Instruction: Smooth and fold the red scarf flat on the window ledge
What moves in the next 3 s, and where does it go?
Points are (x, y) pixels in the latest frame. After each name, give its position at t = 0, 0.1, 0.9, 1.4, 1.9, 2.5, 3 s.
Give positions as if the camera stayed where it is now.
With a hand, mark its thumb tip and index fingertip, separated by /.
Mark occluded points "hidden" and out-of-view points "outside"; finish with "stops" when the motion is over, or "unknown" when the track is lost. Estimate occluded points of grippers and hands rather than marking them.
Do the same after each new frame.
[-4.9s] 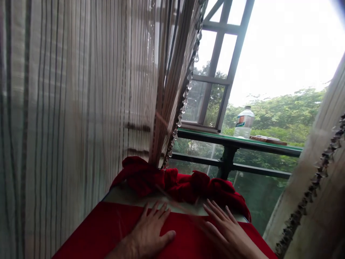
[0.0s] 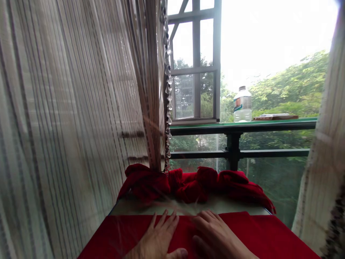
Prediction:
flat folded red scarf: (186, 236) (187, 237) (189, 238) (190, 238) (190, 238) (192, 240) (189, 241)
left hand: (189, 257)/(181, 218) (189, 257)/(181, 218) (189, 253)/(181, 218) (188, 254)/(181, 219) (188, 253)/(184, 220) (188, 258)/(187, 223) outside/(189, 226)

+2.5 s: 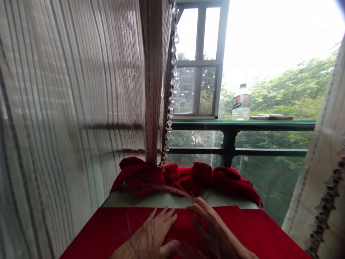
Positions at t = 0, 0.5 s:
left hand: (179, 248)/(179, 216) (186, 250)/(181, 218)
right hand: (196, 219)/(184, 213) (188, 232)/(179, 216)

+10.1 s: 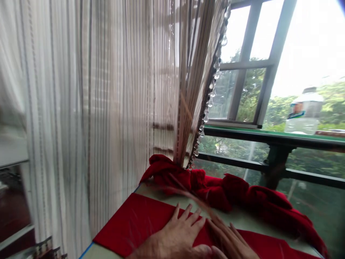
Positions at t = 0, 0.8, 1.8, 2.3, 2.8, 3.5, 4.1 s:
flat folded red scarf: (205, 236) (200, 245) (202, 251) (202, 248) (204, 242) (206, 235) (205, 235)
left hand: (216, 251)/(206, 218) (200, 231)/(202, 213) (201, 232)/(200, 213) (199, 231)/(200, 214) (195, 228)/(202, 212) (201, 235)/(202, 213) (198, 235)/(194, 210)
right hand: (211, 250)/(204, 220) outside/(197, 229) outside/(197, 229) outside/(203, 225) (214, 256)/(212, 215) (211, 249)/(208, 216) (214, 241)/(212, 215)

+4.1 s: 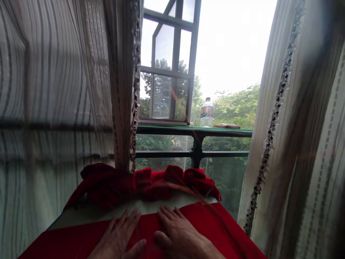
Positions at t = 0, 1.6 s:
left hand: (142, 240)/(140, 215) (138, 234)/(135, 214)
right hand: (153, 238)/(155, 212) (151, 248)/(149, 221)

